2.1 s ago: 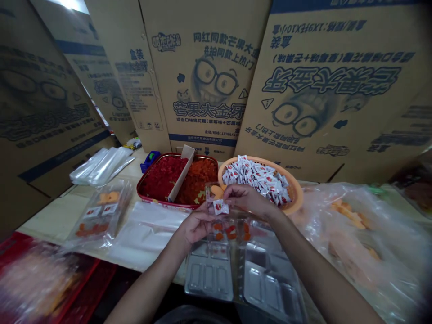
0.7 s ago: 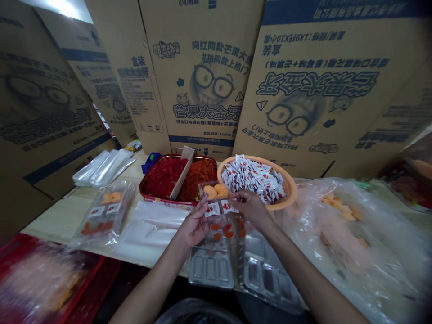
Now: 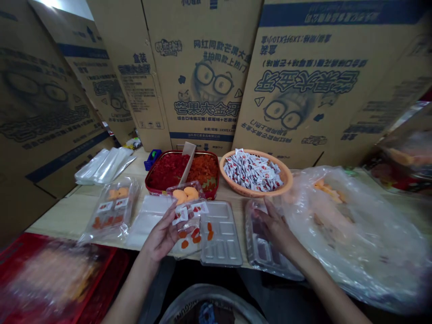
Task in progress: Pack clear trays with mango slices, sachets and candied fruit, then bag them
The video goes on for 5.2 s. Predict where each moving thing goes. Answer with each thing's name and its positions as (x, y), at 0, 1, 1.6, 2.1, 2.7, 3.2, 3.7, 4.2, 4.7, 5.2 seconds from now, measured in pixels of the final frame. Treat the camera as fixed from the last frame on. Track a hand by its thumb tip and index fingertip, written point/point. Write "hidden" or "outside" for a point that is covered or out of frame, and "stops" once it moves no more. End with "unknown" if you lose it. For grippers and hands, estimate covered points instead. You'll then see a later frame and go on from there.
clear compartment tray: (191, 221) (176, 234) (188, 245) (184, 231) (217, 218) (225, 215) (229, 215) (233, 207) (221, 168) (210, 172)
white and red sachet: (180, 215) (161, 230) (177, 233) (171, 227) (207, 208) (216, 203) (220, 201) (225, 195) (215, 159) (202, 165)
white and red sachet: (200, 209) (179, 223) (184, 222) (189, 221) (225, 211) (234, 211) (238, 209) (244, 204) (231, 174) (216, 179)
clear tray lid: (220, 233) (216, 236) (193, 237) (185, 229) (218, 216) (226, 213) (229, 213) (233, 205) (222, 166) (210, 170)
clear plastic bag: (149, 221) (149, 221) (149, 221) (149, 221) (149, 221) (149, 221) (175, 217) (184, 209) (178, 222) (179, 223)
left hand: (176, 213)/(177, 200) (157, 228)/(159, 214) (166, 222)/(180, 215) (176, 229)/(174, 210) (177, 214)/(180, 212) (174, 215)/(178, 212) (172, 209)/(173, 211) (174, 199)/(180, 203) (188, 218)/(177, 219) (189, 219)/(178, 223)
right hand: (263, 220)/(251, 209) (217, 194)/(218, 199) (169, 191)/(176, 195) (190, 209)/(187, 208) (228, 204)/(227, 199) (236, 202)/(237, 197) (240, 201)/(241, 199) (245, 195)/(245, 191) (237, 165)/(235, 161) (224, 171)/(228, 163)

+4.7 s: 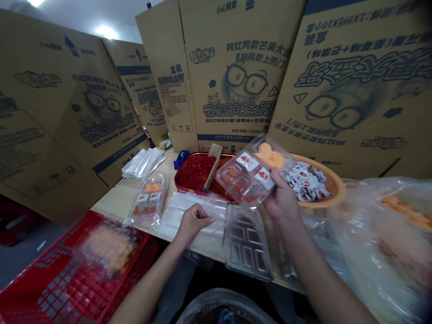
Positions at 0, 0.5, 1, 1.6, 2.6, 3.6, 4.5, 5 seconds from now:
clear compartment tray: (254, 171) (241, 173) (233, 180) (226, 187) (209, 227) (144, 202) (163, 194) (163, 194)
white and red sachet: (247, 161) (233, 166) (224, 174) (218, 182) (201, 224) (136, 201) (145, 194) (145, 194)
white and red sachet: (264, 177) (248, 182) (241, 186) (238, 190) (219, 226) (151, 200) (154, 192) (154, 192)
clear tray lid: (254, 169) (241, 172) (233, 178) (226, 186) (209, 225) (144, 200) (163, 193) (163, 193)
clear plastic bag: (206, 221) (208, 221) (208, 225) (210, 230) (210, 232) (142, 204) (144, 199) (144, 199)
clear compartment tray: (316, 248) (316, 248) (316, 248) (316, 248) (316, 248) hidden (321, 254) (331, 259)
left hand: (215, 218)/(204, 218) (216, 219)/(206, 221) (213, 216)/(203, 219) (206, 214)/(207, 215) (200, 208)/(205, 207) (136, 170)/(141, 173) (183, 187)/(188, 176) (328, 318)/(344, 297)
right hand: (271, 169)/(269, 165) (256, 174)/(260, 166) (246, 178)/(247, 171) (240, 181)/(241, 175) (222, 189)/(218, 186) unknown

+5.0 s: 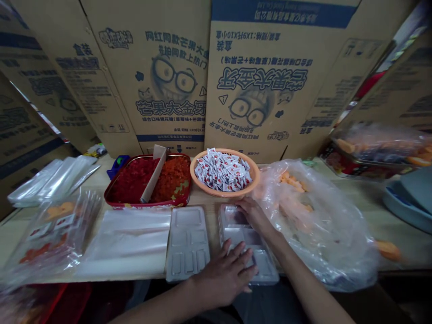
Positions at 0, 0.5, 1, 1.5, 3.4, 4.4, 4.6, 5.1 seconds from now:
clear compartment tray: (246, 241) (247, 242) (244, 235) (242, 236) (238, 234) (210, 233) (196, 230) (176, 219)
orange mango slice: hidden hidden hidden hidden (222, 208) (202, 204) (190, 204) (167, 201)
orange mango slice: hidden hidden hidden hidden hidden (212, 203) (201, 202) (178, 198)
left hand: (248, 293)/(258, 268) (245, 286)/(258, 270) (243, 235)/(234, 216) (241, 229)/(232, 214) (226, 233)/(214, 208) (203, 230)/(197, 205) (191, 229)/(185, 206) (167, 224)/(163, 205)
right hand: (237, 207)/(231, 207) (241, 205)/(234, 204) (262, 192)/(257, 184) (305, 201)/(302, 198) (277, 190)/(273, 191) (216, 202)/(214, 202) (217, 183)/(214, 184) (211, 179)/(210, 178)

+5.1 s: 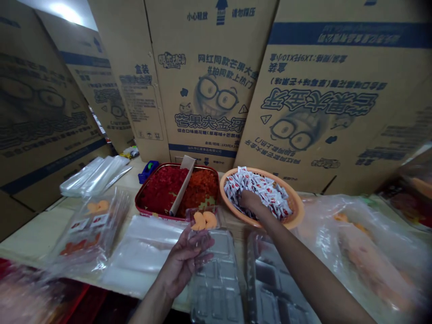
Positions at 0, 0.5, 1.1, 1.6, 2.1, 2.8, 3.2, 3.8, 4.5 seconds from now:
clear compartment tray: (208, 245) (205, 246) (205, 249) (200, 246) (188, 235) (164, 235) (143, 242) (127, 234) (126, 226)
orange mango slice: (198, 221) (195, 221) (194, 221) (190, 221) (171, 214) (146, 215) (129, 219) (111, 217) (107, 212)
orange mango slice: (210, 220) (206, 220) (206, 220) (201, 219) (182, 209) (158, 209) (143, 212) (126, 210) (119, 206)
white and red sachet: hidden (244, 195) (196, 243) (191, 241) (178, 235) (150, 237) (129, 241) (112, 238) (112, 228)
white and red sachet: hidden hidden hidden hidden (199, 221) (176, 223) (158, 228) (135, 224) (132, 215)
left hand: (199, 250)/(192, 223) (197, 249)/(192, 225) (196, 259)/(193, 223) (190, 257)/(188, 222) (180, 249)/(169, 215) (149, 252)/(142, 217) (124, 259)/(124, 221) (108, 253)/(104, 221) (112, 238)/(103, 215)
right hand: (240, 201)/(239, 198) (244, 196)/(247, 201) (219, 209)/(216, 210) (245, 194)/(244, 196) (206, 213)/(205, 217) (176, 230)/(177, 219) (167, 234)/(152, 231) (145, 214)/(138, 215) (167, 208)/(163, 207)

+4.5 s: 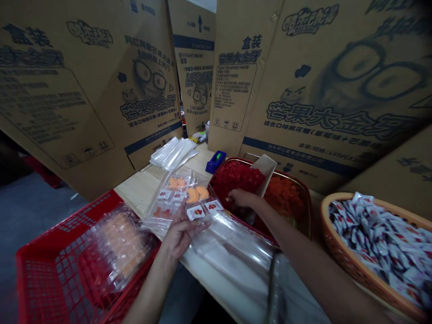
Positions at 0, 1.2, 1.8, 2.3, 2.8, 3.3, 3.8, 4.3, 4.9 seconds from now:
clear compartment tray: (208, 216) (210, 218) (213, 219) (216, 222) (217, 221) (221, 222) (224, 225) (222, 231) (221, 229)
orange mango slice: (192, 195) (194, 197) (197, 198) (198, 199) (199, 200) (204, 201) stops
orange mango slice: (203, 193) (205, 194) (207, 195) (209, 197) (210, 197) (214, 198) (217, 200) stops
white and red sachet: (196, 212) (200, 212) (202, 213) (204, 215) (203, 216) (208, 216) stops
white and red sachet: (213, 207) (215, 206) (217, 207) (219, 211) (222, 210) (226, 211) (230, 212) stops
red candied fruit: hidden (219, 216) (220, 224) (226, 235) (225, 235) (229, 234) (240, 249) (235, 240) (233, 241)
orange candied fruit pieces: hidden hidden hidden hidden hidden (276, 222) (222, 243) (220, 246) (219, 246)
left hand: (197, 223)/(187, 196) (202, 224)/(193, 196) (204, 226)/(195, 196) (206, 228)/(196, 197) (204, 228)/(195, 198) (210, 227)/(200, 200) (214, 230)/(206, 201) stops
right hand: (236, 207)/(230, 204) (214, 224)/(216, 216) (219, 216)/(220, 216) (223, 214)/(221, 209) (270, 232)/(267, 220) (275, 219)/(276, 216) (223, 246)/(219, 240) (221, 224)/(224, 220) (241, 228)/(237, 223)

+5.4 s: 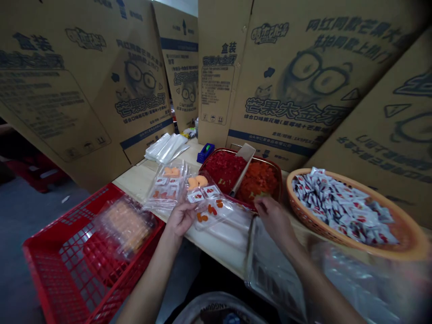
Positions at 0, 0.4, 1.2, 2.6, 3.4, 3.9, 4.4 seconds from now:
clear compartment tray: (206, 199) (204, 208) (208, 216) (226, 244) (237, 244) (235, 244) (239, 248)
orange mango slice: (193, 183) (194, 190) (197, 197) (214, 215) (227, 210) (227, 210) (229, 214)
orange mango slice: (202, 181) (203, 189) (206, 196) hidden (240, 212) (239, 211) (241, 215)
white and red sachet: (196, 195) (195, 205) (199, 212) (214, 235) (224, 234) (222, 234) (225, 238)
white and red sachet: (211, 192) (211, 200) (214, 209) hidden (246, 236) (245, 236) (248, 241)
red candied fruit: (219, 203) (220, 215) (223, 224) (241, 259) (252, 263) (250, 264) (253, 270)
orange candied fruit pieces: (207, 213) (205, 225) (209, 235) (223, 268) (230, 268) (229, 268) (232, 273)
clear tray lid: (273, 268) (273, 262) (274, 264) (230, 239) (238, 243) (237, 243) (241, 247)
left hand: (197, 205)/(190, 184) (195, 215)/(190, 191) (199, 223)/(194, 199) (216, 239)/(211, 214) (222, 232)/(221, 217) (223, 235)/(223, 221) (228, 233)/(227, 224)
right hand: (258, 204)/(253, 205) (272, 220)/(269, 218) (271, 217)/(271, 222) (211, 189)/(217, 188) (248, 222)/(247, 222) (254, 226)/(250, 220) (253, 226)/(251, 226)

